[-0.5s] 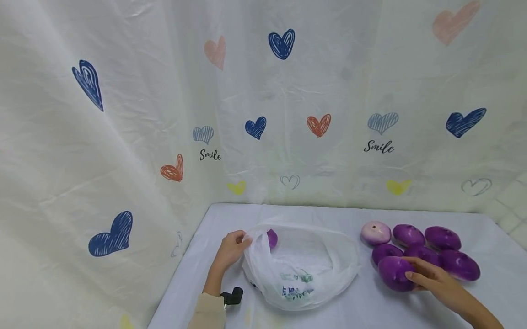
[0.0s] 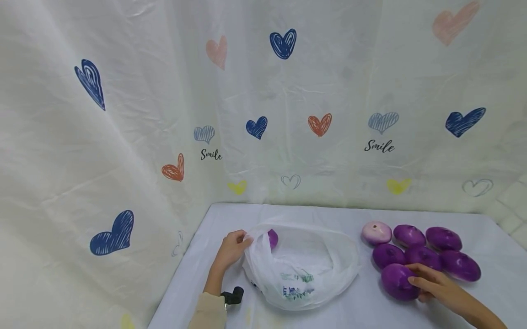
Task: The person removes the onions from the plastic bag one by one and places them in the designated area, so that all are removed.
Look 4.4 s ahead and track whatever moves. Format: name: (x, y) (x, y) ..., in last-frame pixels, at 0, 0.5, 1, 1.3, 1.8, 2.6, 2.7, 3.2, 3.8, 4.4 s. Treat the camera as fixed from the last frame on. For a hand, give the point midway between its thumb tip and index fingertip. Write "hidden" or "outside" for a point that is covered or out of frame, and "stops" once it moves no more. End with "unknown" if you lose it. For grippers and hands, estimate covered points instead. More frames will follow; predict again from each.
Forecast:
purple onion: (272, 239) (272, 239) (272, 239) (272, 239) (272, 239) (272, 239) (272, 239) (273, 239) (284, 245) (316, 243)
right hand: (416, 275) (420, 280) (420, 276) (412, 260) (356, 250) (283, 242) (281, 240) (276, 238) (290, 246) (324, 244)

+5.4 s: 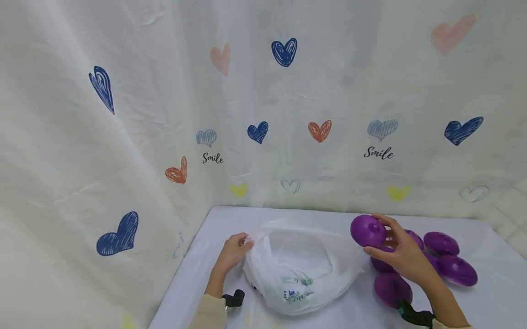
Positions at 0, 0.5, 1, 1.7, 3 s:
purple onion: (368, 231) (383, 230) (412, 239) (432, 272) hidden
right hand: (377, 233) (392, 230) (420, 238) (443, 271) unknown

